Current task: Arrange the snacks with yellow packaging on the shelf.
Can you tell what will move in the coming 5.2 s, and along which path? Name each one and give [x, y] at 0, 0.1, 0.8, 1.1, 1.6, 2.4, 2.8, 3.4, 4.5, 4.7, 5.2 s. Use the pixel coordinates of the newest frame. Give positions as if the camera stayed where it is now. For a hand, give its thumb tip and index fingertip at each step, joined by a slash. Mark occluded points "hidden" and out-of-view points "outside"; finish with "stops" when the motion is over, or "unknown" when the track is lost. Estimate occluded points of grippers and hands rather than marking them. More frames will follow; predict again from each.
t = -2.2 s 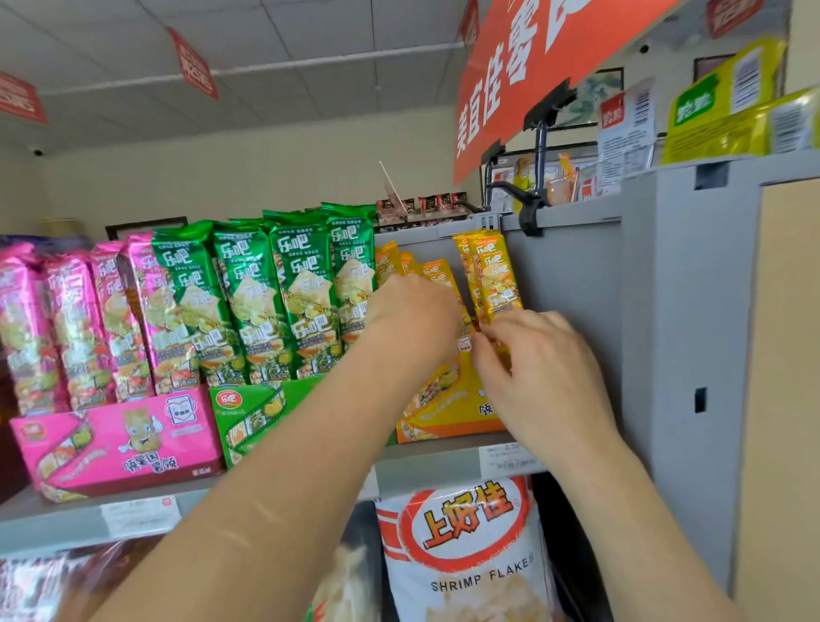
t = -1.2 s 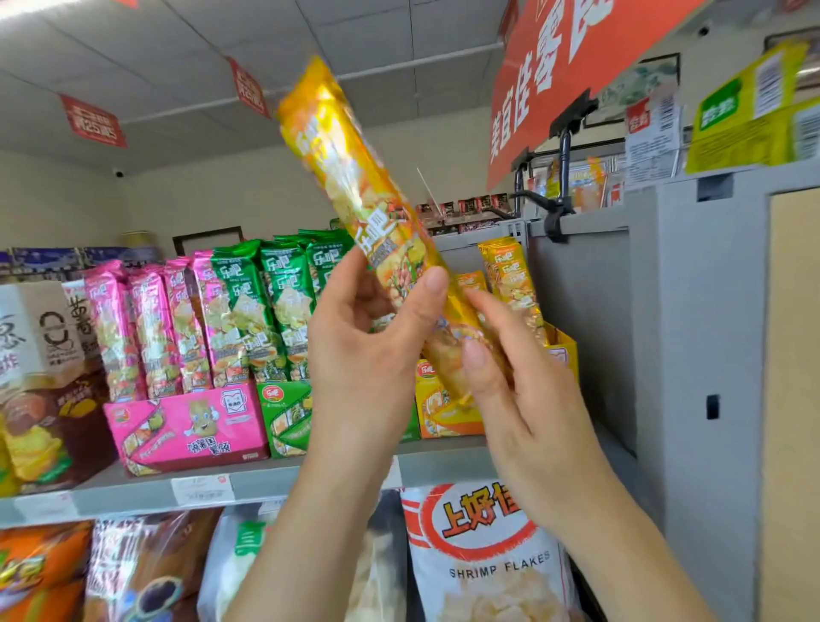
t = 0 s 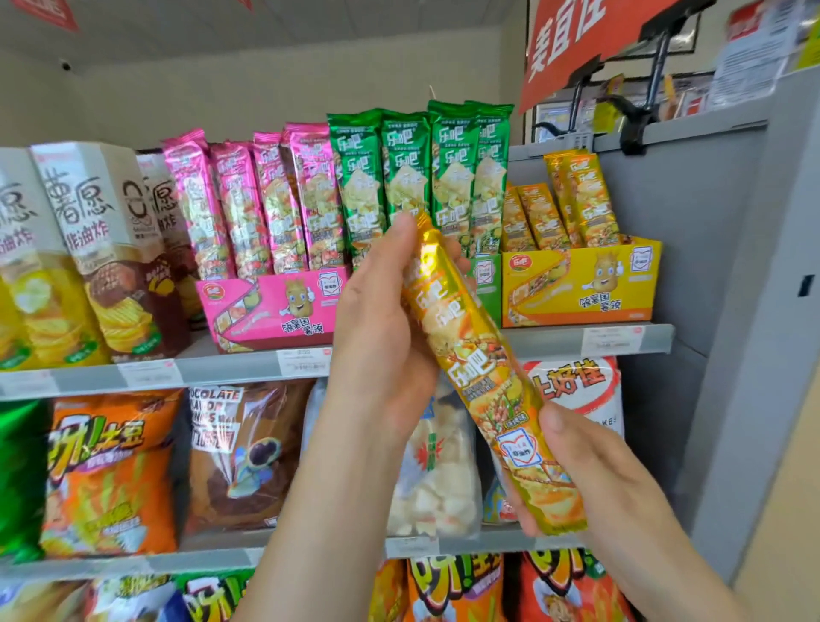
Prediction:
yellow snack pack: [484, 372] [476, 379] [459, 332] [433, 331] [443, 314] [439, 305] [493, 260] [629, 33] [555, 207] stops
yellow snack pack: hidden hidden hidden hidden hidden hidden hidden hidden [548, 160] [647, 86] [567, 231]
left hand: [422, 223]/[445, 237] [419, 227]/[428, 254] [532, 386]/[496, 345] [454, 334]/[439, 299] [489, 362]/[461, 331] [488, 329]/[494, 307] [572, 314]/[515, 275] [663, 47]/outside [547, 187]/[549, 137] [628, 115]/[641, 29] [568, 195]/[521, 115]
right hand: [537, 430]/[495, 431] [517, 428]/[486, 413] [530, 416]/[497, 376] [512, 439]/[450, 433] [449, 467]/[464, 416] [504, 463]/[534, 392] [531, 452]/[552, 360] [601, 188]/[651, 131] [588, 235]/[582, 254] [594, 235]/[581, 256] [613, 228]/[596, 233]

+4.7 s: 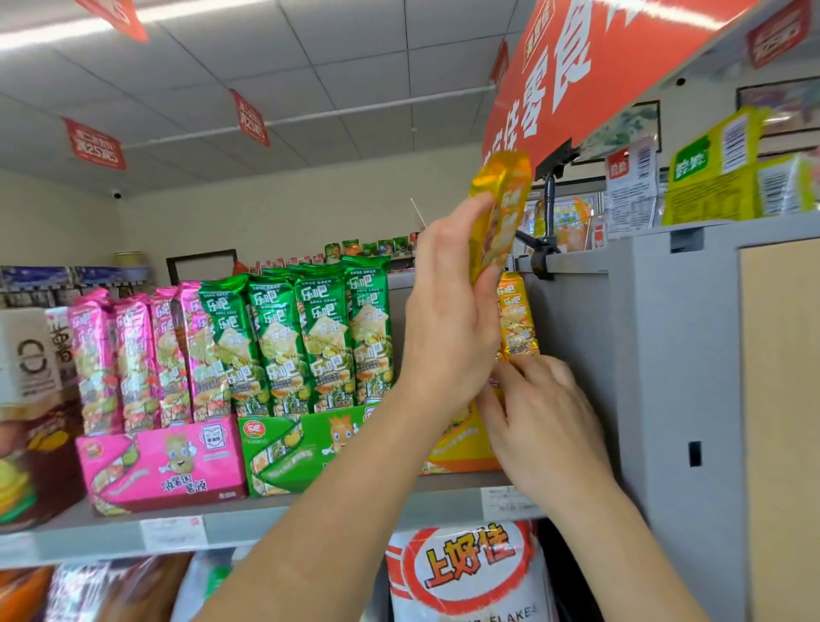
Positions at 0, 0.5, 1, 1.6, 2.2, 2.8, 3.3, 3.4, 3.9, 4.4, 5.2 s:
yellow snack pack: [493, 244] [396, 405] [308, 528] outside [219, 543] [224, 554] [198, 539] [217, 528] [220, 509] [335, 481] [458, 250]
left hand: [485, 267]/[472, 199] [381, 373]/[330, 295] [251, 421]/[255, 369] [109, 429]/[165, 397] [173, 530]/[186, 473] [179, 538]/[188, 498] [146, 539]/[178, 516] [176, 539]/[187, 500] [166, 528]/[202, 457] [279, 440]/[211, 342] [399, 314]/[423, 261]
right hand: [482, 378]/[489, 391] [498, 372]/[490, 372] outside/[293, 533] outside/[194, 587] outside/[185, 605] outside/[216, 609] outside/[230, 583] outside/[233, 584] outside/[277, 616] outside [419, 317]/[454, 303]

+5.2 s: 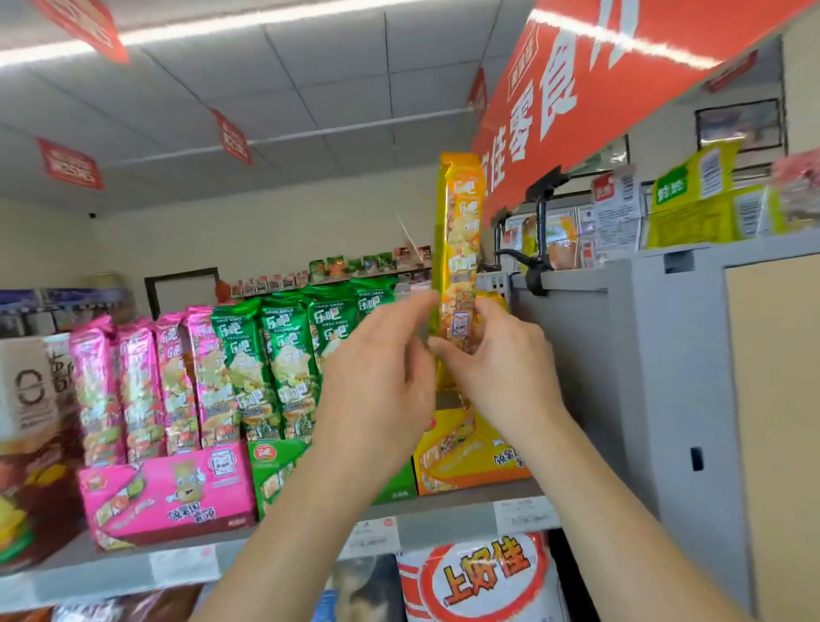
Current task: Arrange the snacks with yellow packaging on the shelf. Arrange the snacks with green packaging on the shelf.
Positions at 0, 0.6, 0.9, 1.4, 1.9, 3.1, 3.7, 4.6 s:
yellow snack pack: [459, 269] [423, 349] [431, 358] stops
green snack pack: [366, 353] [366, 353] [366, 353] [366, 353] [314, 369] [395, 416] outside [381, 570]
green snack display box: [279, 472] [279, 472] [328, 467] [327, 477] [214, 548] stops
left hand: [414, 334]/[434, 283] [400, 440]/[412, 418] [384, 440]/[380, 435] [327, 446]/[335, 440] [300, 379]/[282, 343] [338, 413]/[355, 378] [316, 458]/[317, 445] [435, 617]/[405, 539]
right hand: [427, 335]/[458, 321] [440, 382]/[434, 375] [395, 397]/[429, 420] [348, 400]/[358, 358] [324, 392]/[336, 370] [406, 376]/[389, 334] outside/[357, 537] outside/[410, 621]

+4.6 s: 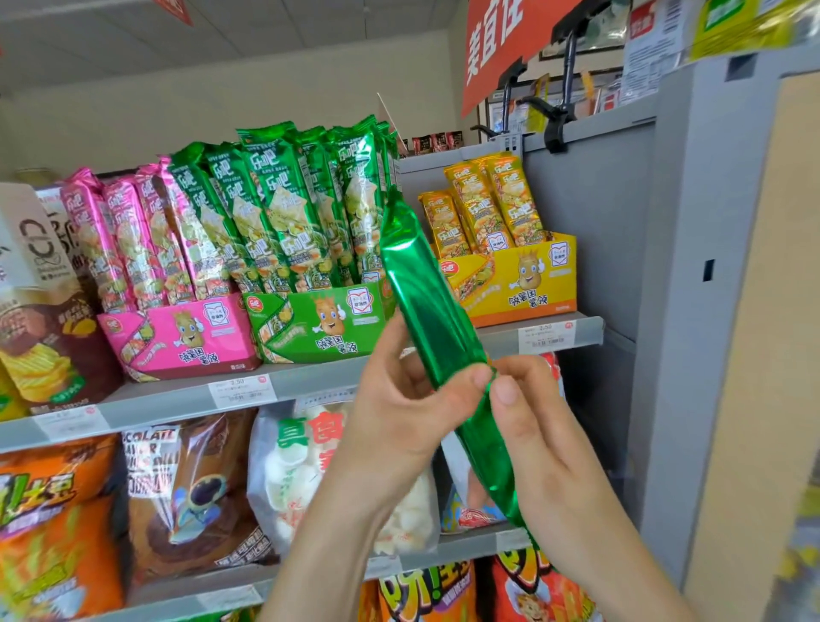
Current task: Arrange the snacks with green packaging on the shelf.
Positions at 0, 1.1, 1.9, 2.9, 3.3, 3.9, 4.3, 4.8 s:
green snack pack: [451, 353] [396, 358] [424, 313] [408, 386] [390, 340] [344, 125] [348, 63] [349, 183]
left hand: [501, 380]/[465, 336] [392, 368]/[403, 343] [437, 402]/[446, 382] [330, 289]/[378, 298] [368, 269]/[357, 251] [308, 71]/outside [348, 16]/outside [370, 140]/[307, 73]
right hand: [505, 390]/[473, 392] [463, 520]/[482, 429] [421, 524]/[447, 427] unknown

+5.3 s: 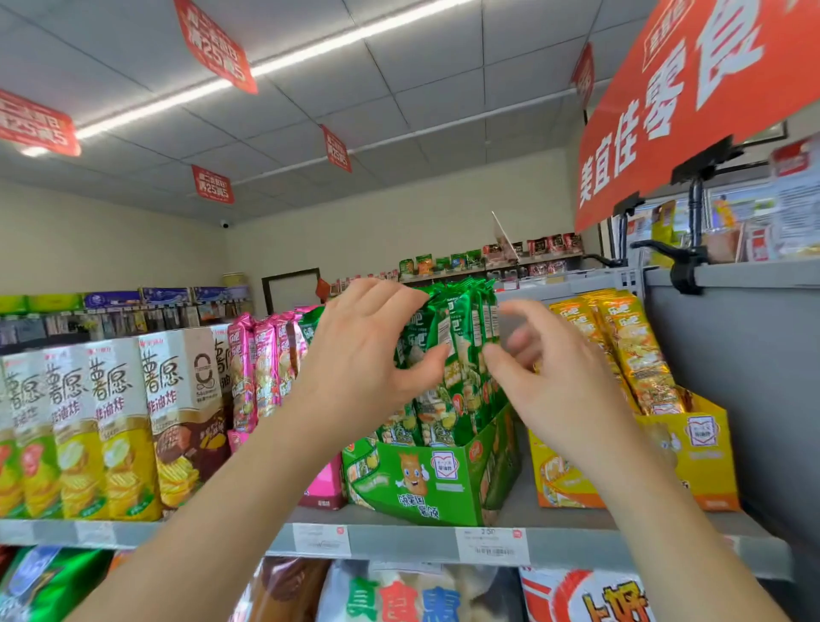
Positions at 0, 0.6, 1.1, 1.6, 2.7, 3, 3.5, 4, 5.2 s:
green snack pack: [471, 353] [455, 336] [558, 365] [600, 594] outside outside outside outside [470, 577]
left hand: [441, 348]/[417, 309] [432, 351]/[407, 308] [451, 325]/[438, 277] [543, 429]/[548, 422] outside outside outside outside outside/[503, 570]
right hand: [483, 344]/[487, 311] [436, 308]/[445, 249] [570, 243]/[565, 190] [548, 465]/[547, 438] outside outside outside outside outside

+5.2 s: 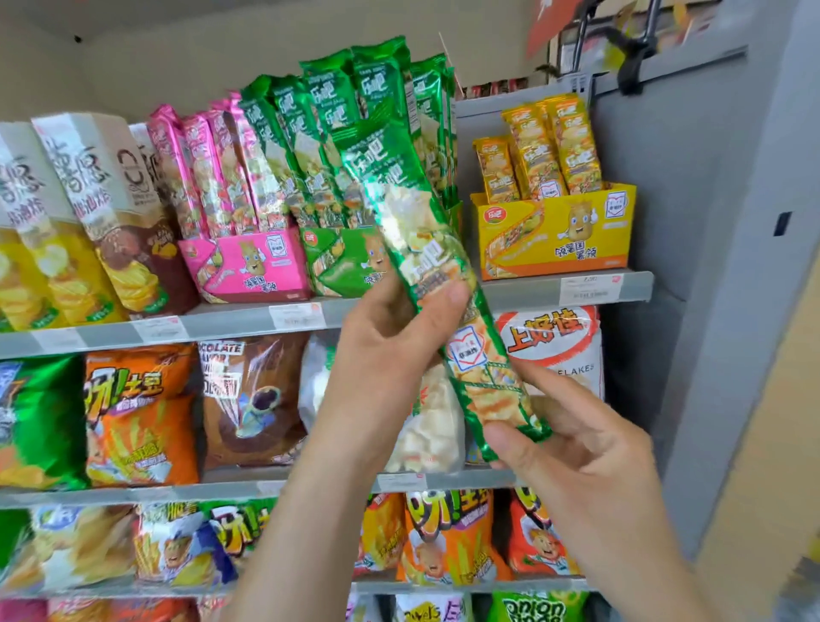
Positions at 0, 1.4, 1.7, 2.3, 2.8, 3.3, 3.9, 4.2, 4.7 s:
green snack pack: [439, 282] [439, 1] [414, 73] [444, 123] hidden hidden hidden hidden hidden
green snack pack: hidden hidden hidden hidden [439, 110] outside [535, 259] [507, 327] [442, 354]
left hand: [471, 296]/[464, 277] [407, 81]/[383, 74] [411, 78]/[381, 86] [421, 72]/[406, 67] [415, 70]/[409, 60] [443, 67]/[426, 27] [527, 166]/[497, 111] [455, 234]/[440, 209] [362, 292]/[375, 289]
right hand: [490, 447]/[493, 369] outside [405, 66]/outside [416, 146]/[409, 97] [420, 99]/[423, 63] outside [513, 170]/[504, 140] [497, 279]/[433, 271] [458, 386]/[438, 346]

